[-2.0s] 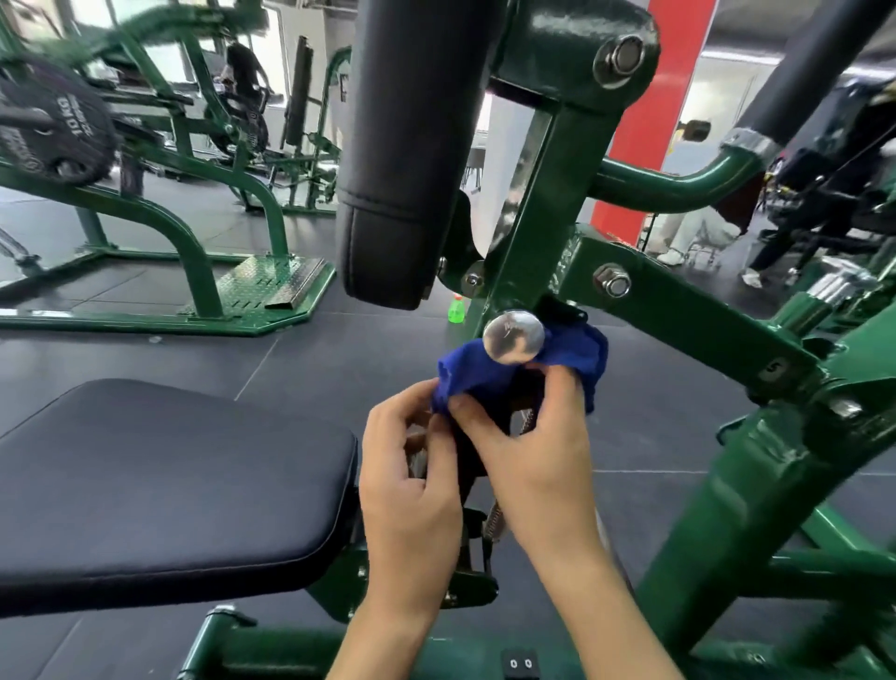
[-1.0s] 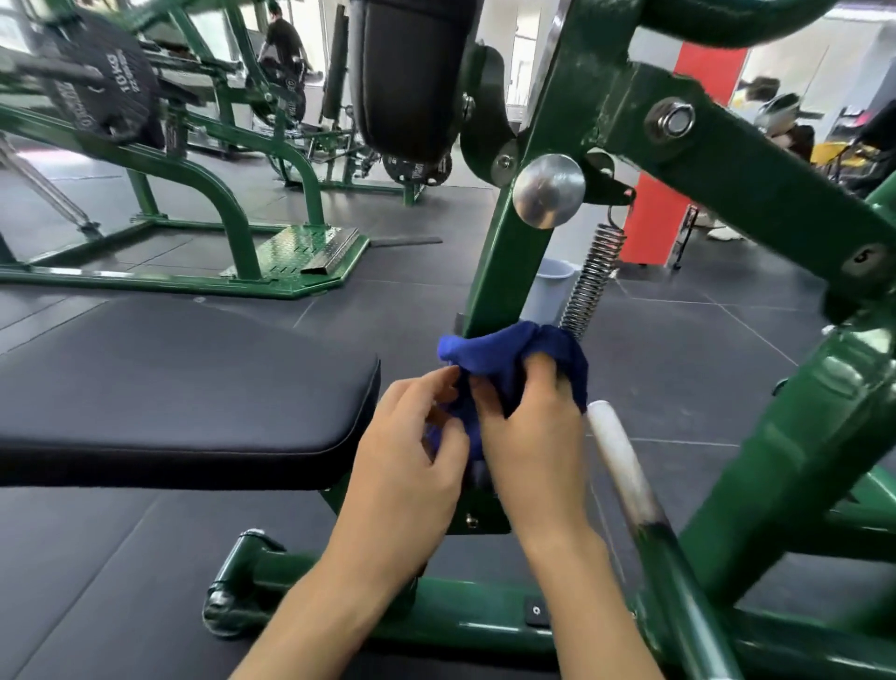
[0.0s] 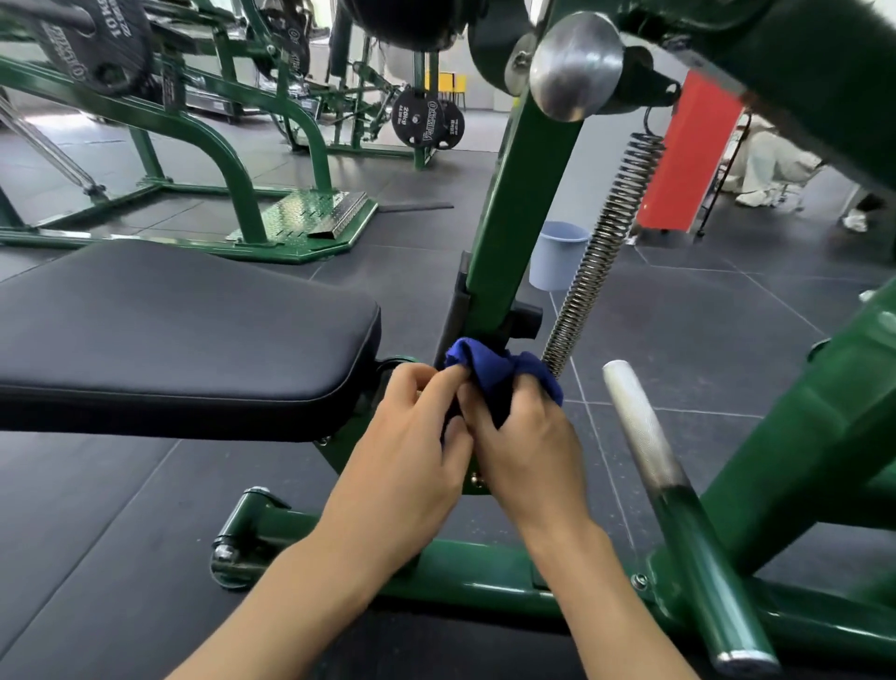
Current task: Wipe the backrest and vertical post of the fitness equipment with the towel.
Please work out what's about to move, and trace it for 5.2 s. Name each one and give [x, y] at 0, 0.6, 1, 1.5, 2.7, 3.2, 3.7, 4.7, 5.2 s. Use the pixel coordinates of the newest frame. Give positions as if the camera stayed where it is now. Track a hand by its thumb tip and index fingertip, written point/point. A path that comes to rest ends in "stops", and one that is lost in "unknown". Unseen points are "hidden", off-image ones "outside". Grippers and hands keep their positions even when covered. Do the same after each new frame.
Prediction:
blue towel: [497, 373] [488, 384] [491, 384] [500, 345] [446, 420] [362, 470] [378, 496] [410, 514] [484, 500]
left hand: [463, 418]/[476, 371] [469, 427]/[470, 386] [466, 417]/[468, 389] [484, 415]/[494, 350] [352, 466]/[353, 485] [312, 484]/[301, 495] [326, 497]/[313, 486] [347, 518]/[340, 481] [403, 493]/[372, 490]
right hand: [463, 381]/[493, 395] [459, 397]/[487, 410] [457, 396]/[488, 401] [463, 356]/[503, 381] [422, 462]/[417, 411] [381, 521]/[356, 476] [402, 541]/[375, 507] [415, 511]/[410, 501] [480, 454]/[510, 444]

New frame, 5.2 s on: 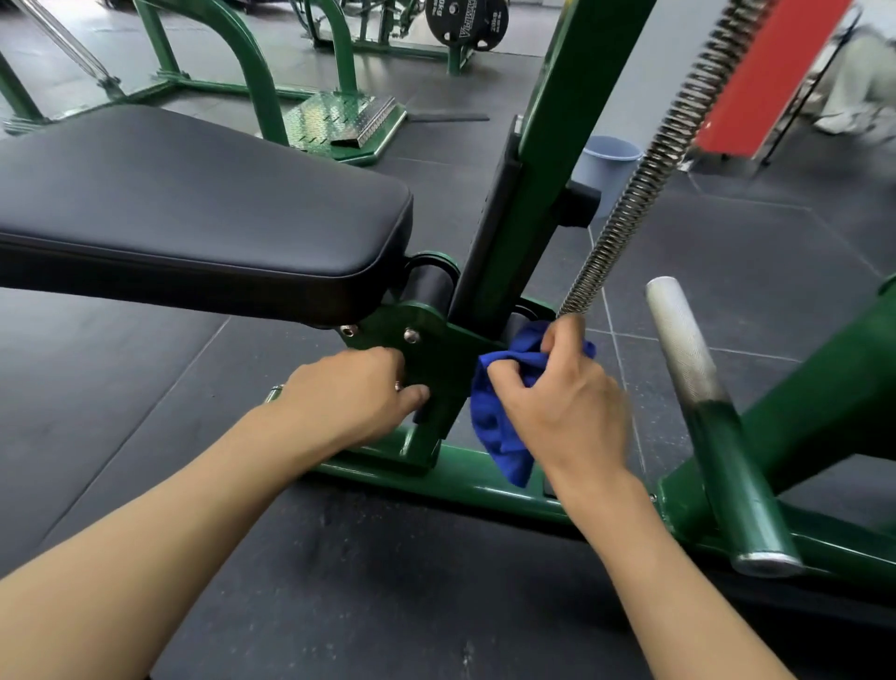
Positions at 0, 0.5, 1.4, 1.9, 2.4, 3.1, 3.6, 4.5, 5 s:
blue towel: [511, 400] [538, 414] [523, 434] [545, 439] [457, 411] [398, 410] [331, 372] [337, 385] [421, 429]
left hand: [428, 389]/[396, 386] [419, 401]/[396, 394] [446, 416]/[430, 387] [436, 421]/[418, 397] [409, 421]/[386, 387] [357, 427]/[347, 424] [309, 391]/[301, 402] [296, 411]/[305, 395] [390, 502]/[399, 428]
right hand: [511, 353]/[543, 346] [546, 403]/[579, 385] [556, 418]/[545, 419] [572, 434]/[560, 422] [481, 401]/[482, 390] [407, 412]/[421, 408] [341, 377]/[340, 364] [344, 388]/[344, 387] [448, 421]/[435, 424]

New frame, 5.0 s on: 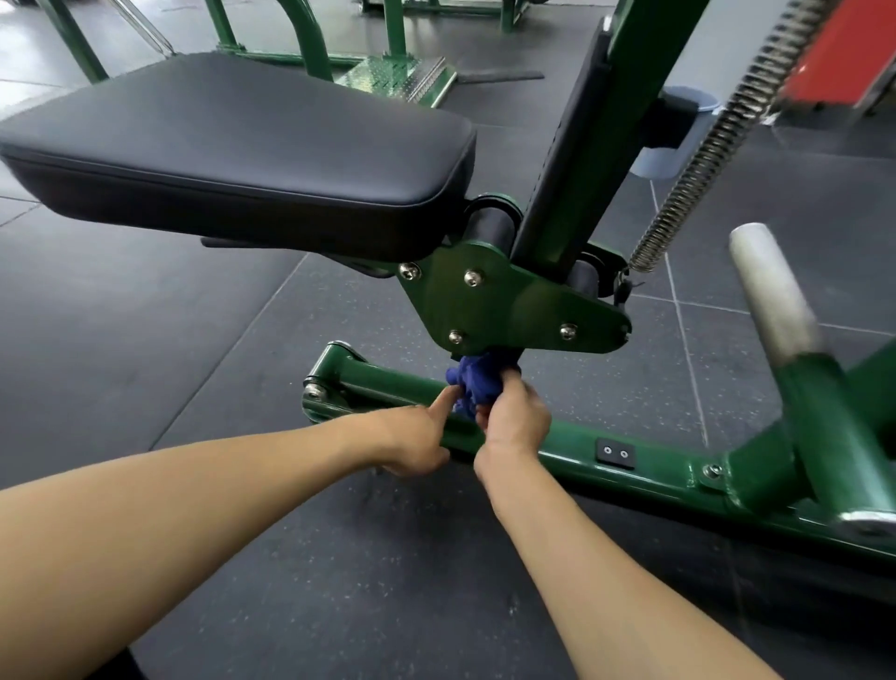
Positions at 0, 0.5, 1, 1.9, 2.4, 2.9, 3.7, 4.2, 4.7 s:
blue towel: [475, 381] [465, 409] [466, 440] [417, 412] [438, 416] [405, 414] [393, 419] [383, 423] [481, 445]
left hand: [443, 450]/[451, 381] [459, 464]/[444, 468] [457, 439]/[464, 463] [374, 363]/[379, 365] [424, 426]/[440, 379] [373, 401]/[373, 388] [369, 425]/[371, 410] [399, 451]/[386, 407] [497, 496]/[506, 447]
right hand: [502, 375]/[489, 377] [475, 394]/[475, 409] [474, 428]/[470, 429] [507, 436]/[510, 430] [508, 429]/[504, 431] [501, 433]/[495, 430] [491, 428]/[488, 436] [492, 446]/[487, 456] [543, 468]/[538, 467]

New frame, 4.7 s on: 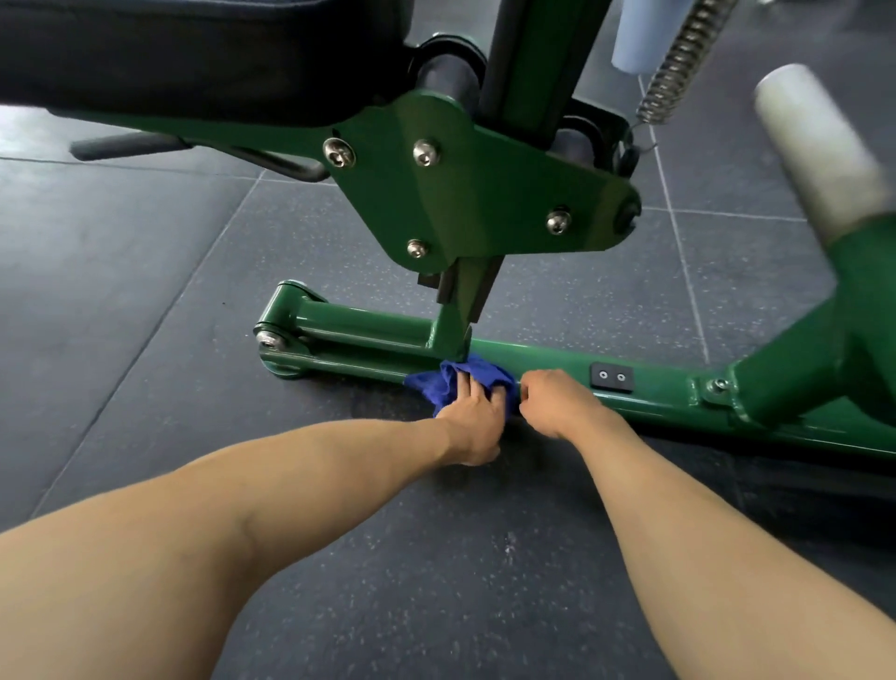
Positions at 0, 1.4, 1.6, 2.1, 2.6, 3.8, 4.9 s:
blue towel: [465, 383] [507, 378] [528, 386] [539, 390] [625, 416] [642, 421] [837, 436]
left hand: [486, 435]/[492, 382] [457, 416]/[463, 394] [467, 417]/[470, 397] [476, 414]/[485, 388] [482, 412]/[510, 371] [509, 423]/[498, 403] outside/[828, 199]
right hand: [534, 401]/[528, 400] [501, 416]/[482, 359] [537, 389]/[528, 348] [563, 386]/[559, 353] [680, 432]/[673, 405] [688, 431]/[683, 412] [870, 431]/[891, 412]

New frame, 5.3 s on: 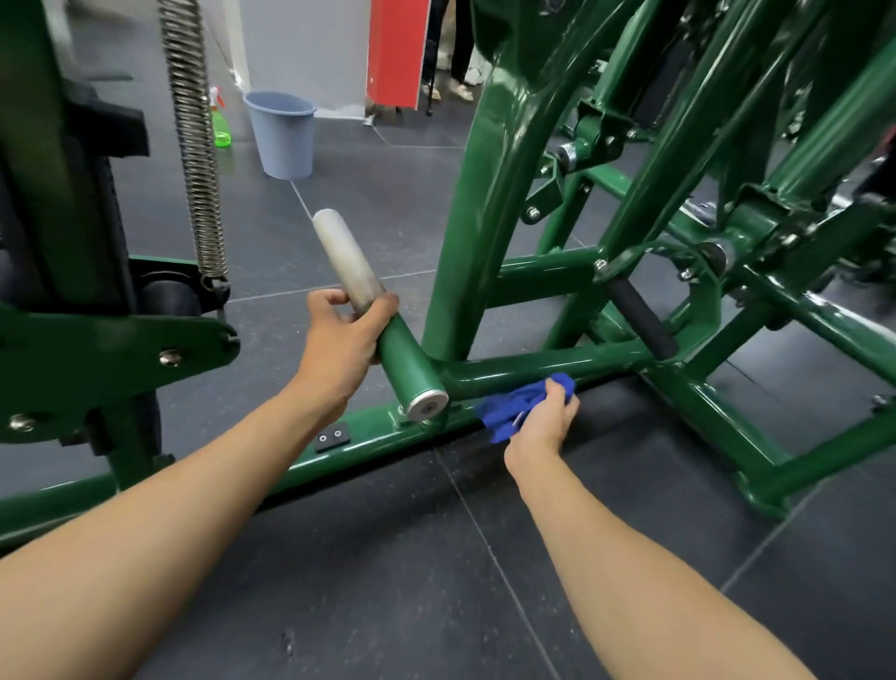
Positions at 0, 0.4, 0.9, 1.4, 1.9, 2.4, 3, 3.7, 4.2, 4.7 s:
blue towel: [521, 407] [445, 362] [410, 321] [400, 322] [401, 369] [399, 422] [498, 372] [494, 360] [497, 268] [549, 119]
left hand: [391, 292]/[353, 293] [394, 292]/[354, 294] [338, 278]/[361, 299] [329, 298]/[361, 354] [349, 327]/[369, 371] [350, 372]/[375, 397] [373, 382]/[384, 390] [492, 320]/[493, 305] [492, 202]/[496, 189] outside
right hand: [545, 381]/[545, 378] [460, 372]/[438, 355] [391, 320]/[388, 294] [366, 359]/[356, 340] [371, 347]/[398, 315] [425, 362]/[379, 377] [500, 375]/[501, 353] [509, 330]/[509, 316] [482, 255]/[507, 229] [544, 86]/[577, 76]

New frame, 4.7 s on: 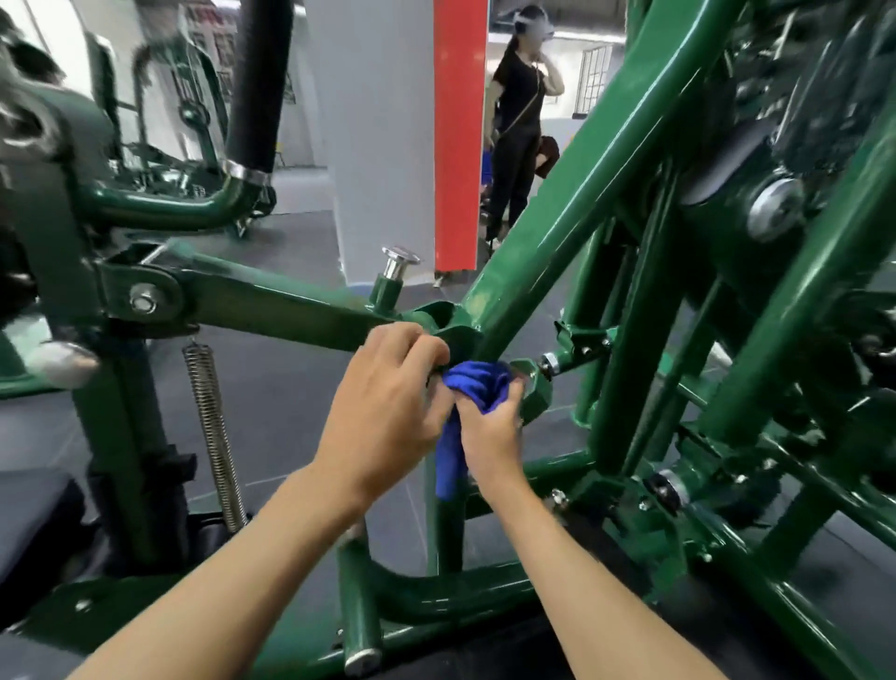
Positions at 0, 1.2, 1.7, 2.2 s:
blue towel: [466, 407] [539, 277] [560, 245] [606, 181]
left hand: [433, 385]/[434, 364] [486, 376]/[467, 335] [507, 348]/[487, 315] [500, 342]/[497, 296]
right hand: [454, 391]/[491, 367] [536, 228]/[557, 243] [557, 194]/[581, 198] [593, 128]/[623, 135]

